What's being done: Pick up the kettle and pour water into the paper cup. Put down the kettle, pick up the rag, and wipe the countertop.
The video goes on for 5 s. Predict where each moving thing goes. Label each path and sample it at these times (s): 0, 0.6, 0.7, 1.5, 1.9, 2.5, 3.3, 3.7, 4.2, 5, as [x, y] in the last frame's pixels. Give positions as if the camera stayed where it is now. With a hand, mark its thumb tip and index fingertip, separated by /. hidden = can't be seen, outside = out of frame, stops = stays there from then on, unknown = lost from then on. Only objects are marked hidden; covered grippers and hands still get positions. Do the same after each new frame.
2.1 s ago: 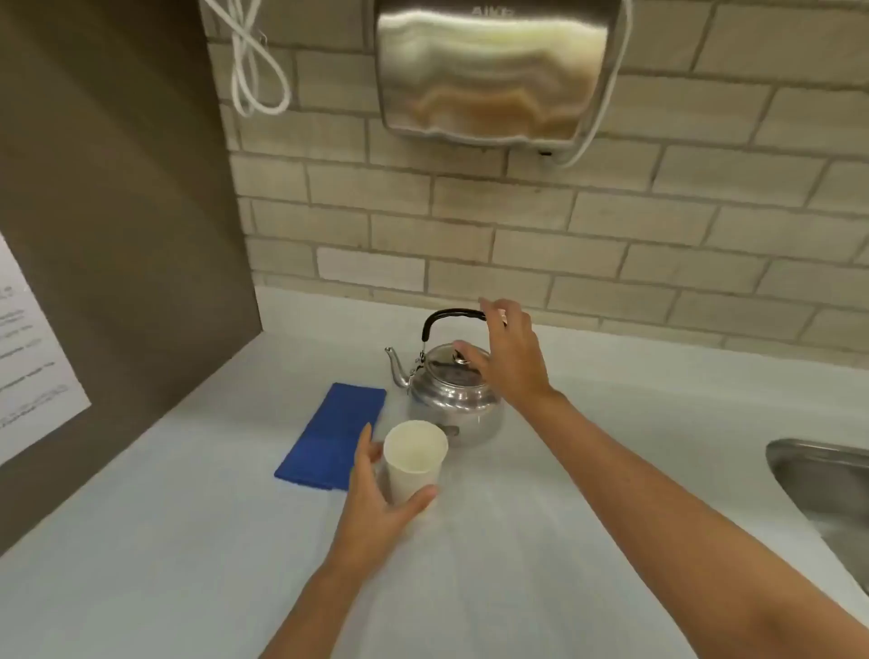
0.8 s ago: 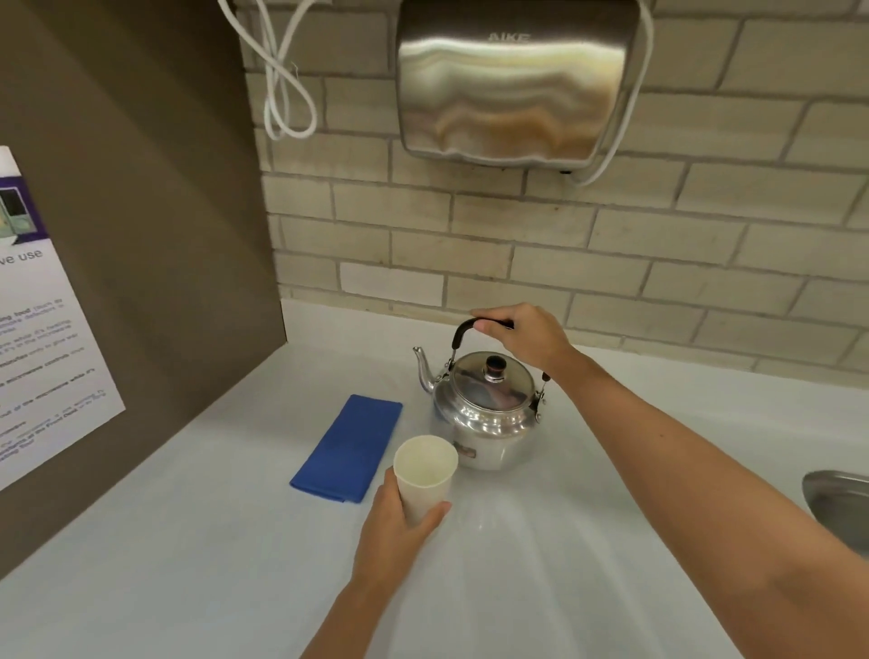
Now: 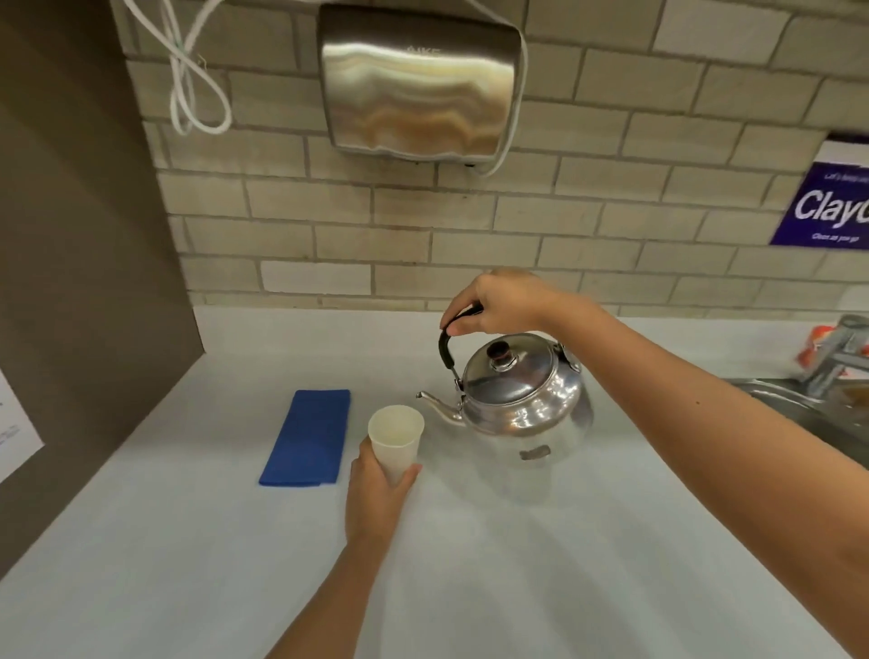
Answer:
silver kettle with black handle: [523, 397] [522, 391] [520, 390] [520, 384] [526, 379] [528, 375] [526, 371] [526, 369] [522, 391] [426, 372]
right hand: [445, 328]/[439, 323] [423, 341]/[419, 337] [419, 342]/[416, 338] [413, 340]/[409, 337] [416, 337]/[413, 334] [416, 336]/[413, 333] [412, 336]/[411, 333] [413, 336]/[412, 335] [432, 338]/[424, 339] [401, 305]/[395, 304]

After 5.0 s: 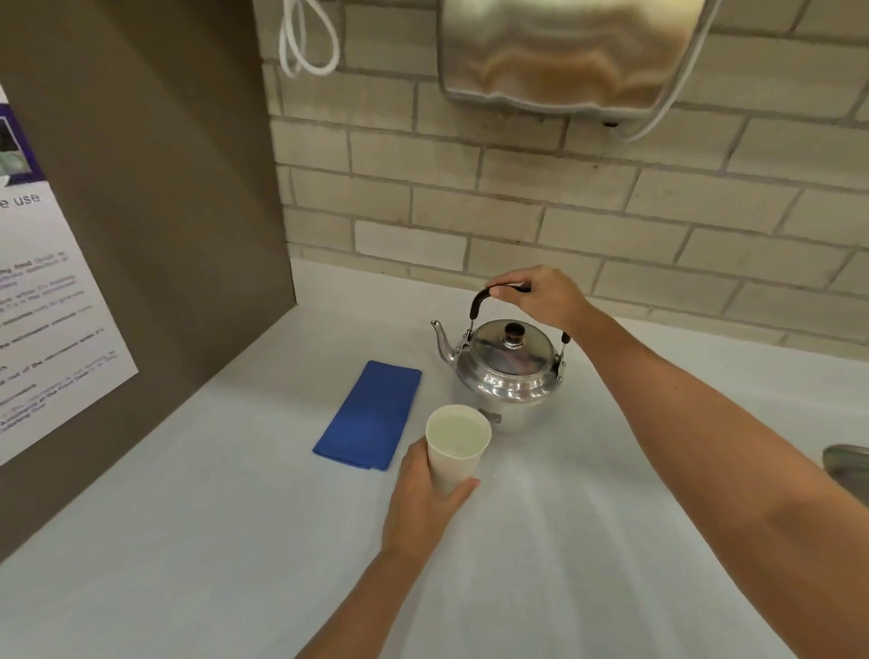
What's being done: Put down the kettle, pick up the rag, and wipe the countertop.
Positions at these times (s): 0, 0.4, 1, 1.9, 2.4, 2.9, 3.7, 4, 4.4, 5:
folded blue rag: [369, 414] [369, 414] [369, 414] [362, 435] [393, 608] [545, 536] [563, 536] [512, 652] [304, 572] [357, 433]
left hand: [481, 478]/[440, 436] [480, 481]/[441, 435] [408, 472]/[402, 417] [383, 421]/[391, 393] [417, 572]/[404, 515] [562, 511]/[543, 466] [588, 515]/[579, 473] [539, 620]/[536, 556] [332, 541]/[333, 493] [378, 418]/[383, 389]
right hand: [490, 290]/[484, 287] [483, 294]/[478, 293] [507, 300]/[508, 273] [538, 511]/[547, 478] [562, 537]/[567, 500] [629, 567]/[625, 525] [633, 563]/[624, 521] [615, 563]/[613, 526] [541, 550]/[537, 515] [521, 487]/[523, 461]

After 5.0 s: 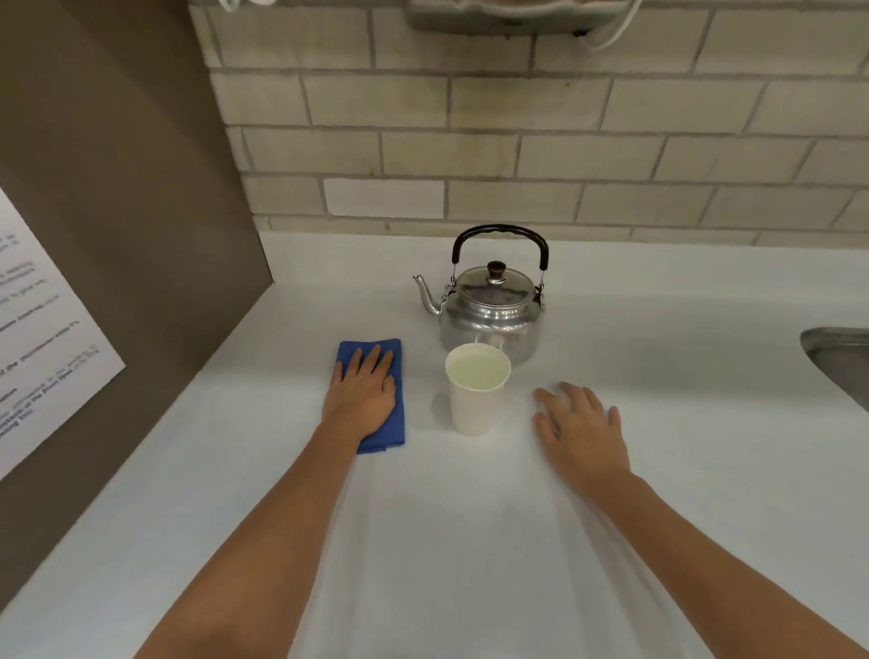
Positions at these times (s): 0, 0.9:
left hand: [388, 376]/[386, 349] [397, 393]/[392, 368]
right hand: [542, 413]/[539, 390] [541, 388]/[543, 362]

